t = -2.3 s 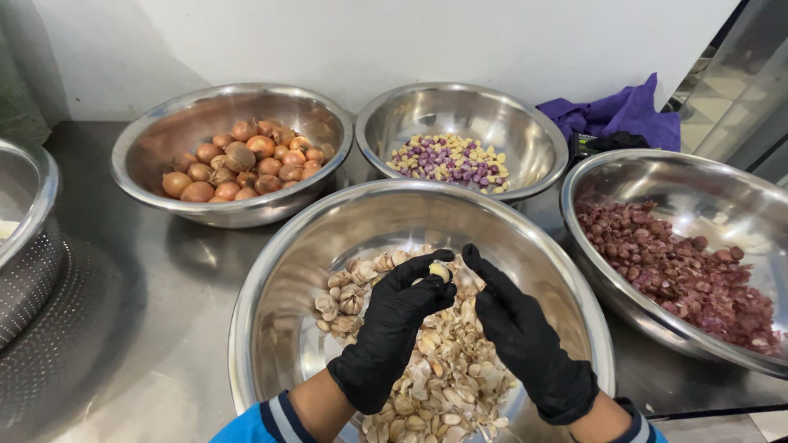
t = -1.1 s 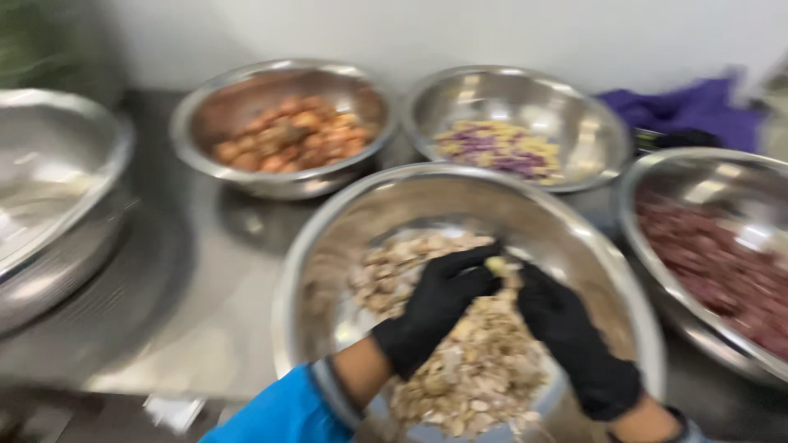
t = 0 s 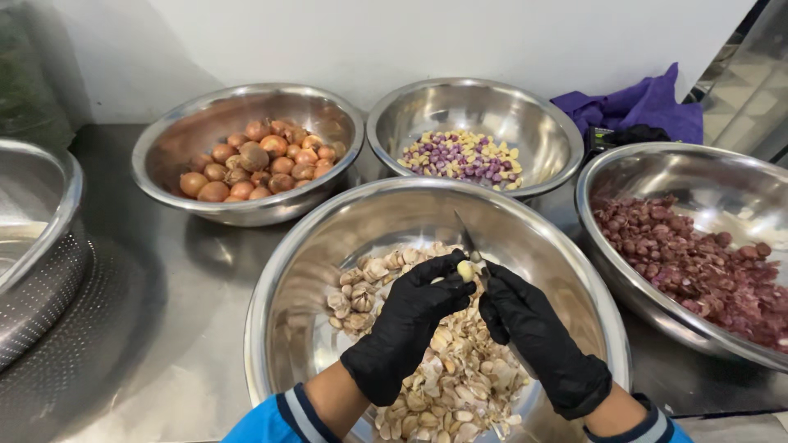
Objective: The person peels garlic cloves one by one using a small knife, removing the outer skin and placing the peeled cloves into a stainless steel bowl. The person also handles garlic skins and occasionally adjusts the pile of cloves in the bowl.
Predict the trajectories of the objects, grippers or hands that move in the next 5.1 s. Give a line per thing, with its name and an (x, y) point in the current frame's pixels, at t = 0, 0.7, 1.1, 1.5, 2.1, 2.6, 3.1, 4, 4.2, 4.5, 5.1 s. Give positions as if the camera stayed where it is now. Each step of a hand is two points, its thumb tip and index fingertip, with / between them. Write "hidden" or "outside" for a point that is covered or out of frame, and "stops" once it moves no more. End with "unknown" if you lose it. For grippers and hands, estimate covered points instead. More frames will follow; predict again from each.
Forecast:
small paring knife: (473, 252) (468, 261) (500, 252) (468, 267) (478, 275) (498, 249) (473, 265) (496, 277) (472, 289) (459, 293) (466, 285)
garlic clove: (465, 269) (464, 279) (452, 267) (458, 275) (520, 124) hidden hidden hidden hidden hidden hidden
garlic clove: hidden hidden hidden hidden hidden hidden (432, 283) (476, 296) (453, 292) (464, 309) (475, 310)
left hand: (455, 278)/(464, 257) (462, 291)/(460, 269) (447, 274)/(455, 256) (452, 283)/(452, 267) (529, 109)/(525, 91) (455, 283)/(473, 272) (439, 279)/(448, 257) (468, 308)/(480, 303) (462, 305)/(465, 290) (465, 309)/(471, 299) (478, 325)/(479, 316)
right hand: (493, 289)/(473, 280) (487, 304)/(472, 276) (510, 283)/(497, 298) (496, 307)/(476, 277) (492, 294)/(482, 255) (513, 275)/(493, 254) (490, 303)/(480, 274) (489, 310)/(480, 287) (491, 312)/(479, 271) (483, 313)/(476, 272) (488, 317)/(486, 296)

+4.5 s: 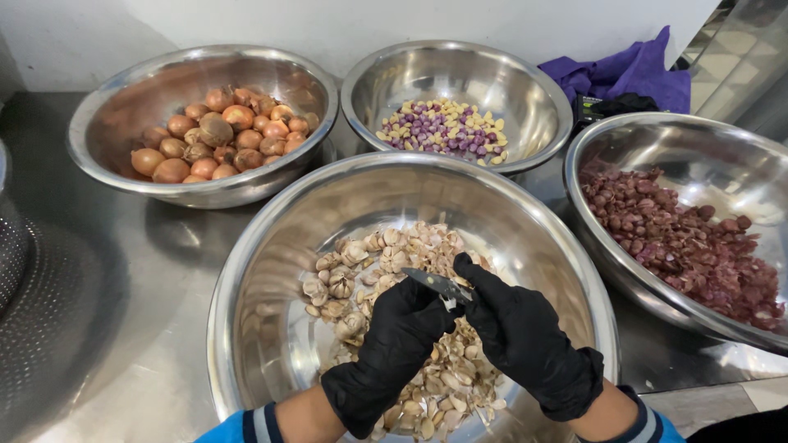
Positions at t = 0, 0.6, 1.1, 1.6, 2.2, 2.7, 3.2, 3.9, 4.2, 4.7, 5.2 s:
small paring knife: (443, 287) (451, 274) (447, 270) (485, 257) (438, 278) (436, 278) (434, 276) (456, 273) (457, 272) (464, 251) (451, 270)
garlic clove: (448, 303) (461, 302) (453, 286) (455, 277) (439, 266) (436, 266) (439, 274) (447, 279) (445, 275) (446, 274) (443, 269)
left hand: (449, 303)/(456, 291) (464, 318)/(464, 308) (444, 287)/(457, 276) (446, 281)/(470, 263) (427, 282)/(442, 268) (432, 274)/(444, 255) (436, 297)/(440, 258) (443, 297)/(444, 262) (439, 297)/(441, 259) (441, 285)/(450, 255) (438, 287)/(439, 260)
right hand: (470, 307)/(462, 263) (474, 308)/(472, 285) (472, 305)/(470, 282) (496, 295)/(493, 256) (469, 308)/(458, 263) (464, 307)/(454, 266) (468, 312)/(458, 275) (484, 307)/(460, 275) (476, 306)/(456, 280) (487, 287)/(470, 300) (476, 311)/(459, 260)

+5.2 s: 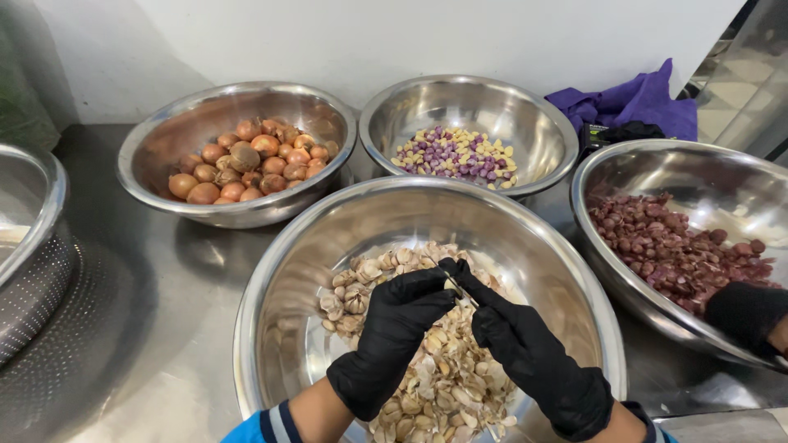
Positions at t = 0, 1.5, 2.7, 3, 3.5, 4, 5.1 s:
small paring knife: (458, 285) (463, 269) (468, 270) (458, 272) (474, 258) (482, 260) (477, 266)
garlic clove: (451, 284) (457, 285) (460, 288) (463, 295) (462, 295) (458, 292) (454, 289)
left hand: (445, 301)/(447, 276) (450, 295)/(453, 271) (449, 297)/(459, 282) (458, 309)/(460, 294) (451, 298)/(460, 277) (458, 307)/(459, 277) (449, 297)/(457, 282)
right hand: (481, 324)/(466, 276) (485, 317)/(473, 279) (487, 314)/(474, 288) (482, 319)/(483, 288) (491, 311)/(486, 289) (493, 309)/(497, 285) (491, 315)/(490, 283)

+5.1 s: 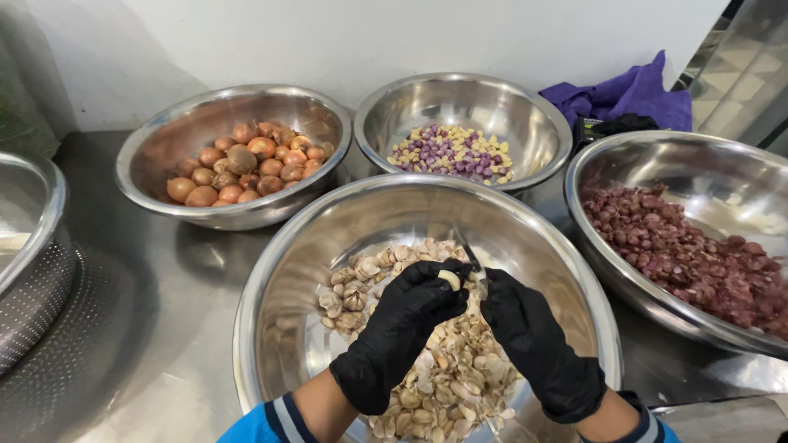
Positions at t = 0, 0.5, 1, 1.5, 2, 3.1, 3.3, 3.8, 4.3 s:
small paring knife: (472, 257) (454, 283) (457, 268) (459, 278) (441, 286) (460, 289) (460, 268) (465, 272) (454, 283)
garlic clove: (449, 279) (445, 281) (456, 289) (455, 284) (450, 282) (456, 295) (462, 290) (450, 281) (447, 287)
left hand: (444, 287)/(452, 273) (445, 293)/(447, 274) (449, 300)/(458, 276) (451, 295)/(457, 269) (446, 301)/(448, 266) (457, 308)/(453, 288) (462, 307)/(459, 284) (446, 290)/(452, 276) (450, 301)/(448, 275)
right hand: (487, 305)/(485, 273) (469, 311)/(456, 269) (475, 310)/(473, 280) (477, 309)/(472, 276) (468, 315)/(461, 270) (475, 312)/(468, 284) (475, 307)/(479, 278) (488, 306)/(486, 279) (473, 312)/(464, 279)

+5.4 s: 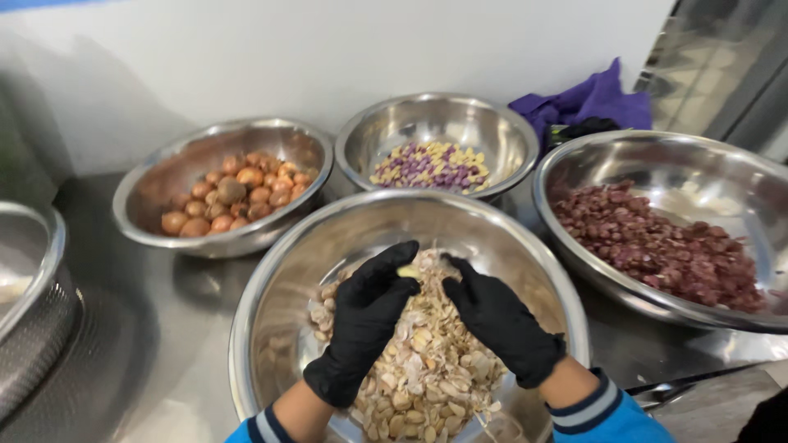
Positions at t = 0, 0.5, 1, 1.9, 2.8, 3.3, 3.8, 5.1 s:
small paring knife: hidden hidden hidden (508, 365) (497, 342) (523, 317) (513, 325) (477, 337)
large steel bowl of garlic and skins: (409, 332) (409, 332) (418, 323) (428, 349) (426, 353) (433, 355) (427, 356) (402, 320)
left hand: (410, 282)/(407, 249) outside unknown
right hand: (447, 286)/(444, 257) (482, 315)/(479, 287) (504, 340)/(496, 324) (516, 364)/(515, 364) (521, 355)/(524, 341) (543, 337)/(548, 328) (534, 339)/(542, 331) (473, 361)/(473, 325)

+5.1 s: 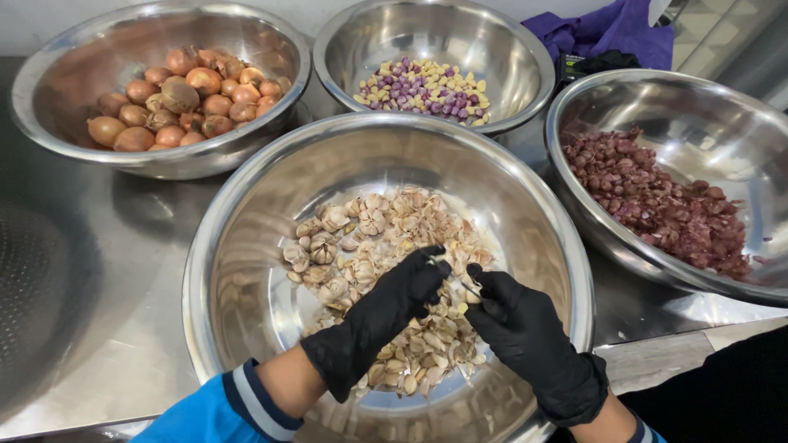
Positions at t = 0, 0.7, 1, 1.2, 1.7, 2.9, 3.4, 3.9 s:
small paring knife: (474, 290) (363, 294) (402, 273) (426, 260) (481, 231) (438, 274) (444, 288) (467, 259)
garlic clove: (436, 260) (408, 281) (396, 291) (387, 297) (433, 280) (451, 268) (457, 280) (464, 283)
left hand: (439, 286)/(448, 258) (406, 305)/(410, 284) (431, 271)/(433, 259) (411, 265)/(419, 260) (445, 294)/(450, 270) (442, 273)/(458, 264) (450, 292)/(453, 289) (458, 292)/(463, 281)
right hand: (469, 316)/(470, 277) (419, 339)/(421, 280) (383, 315)/(378, 282) (410, 314)/(404, 291) (461, 296)/(461, 273) (470, 301)/(469, 252) (470, 301)/(467, 263) (485, 290)/(478, 273)

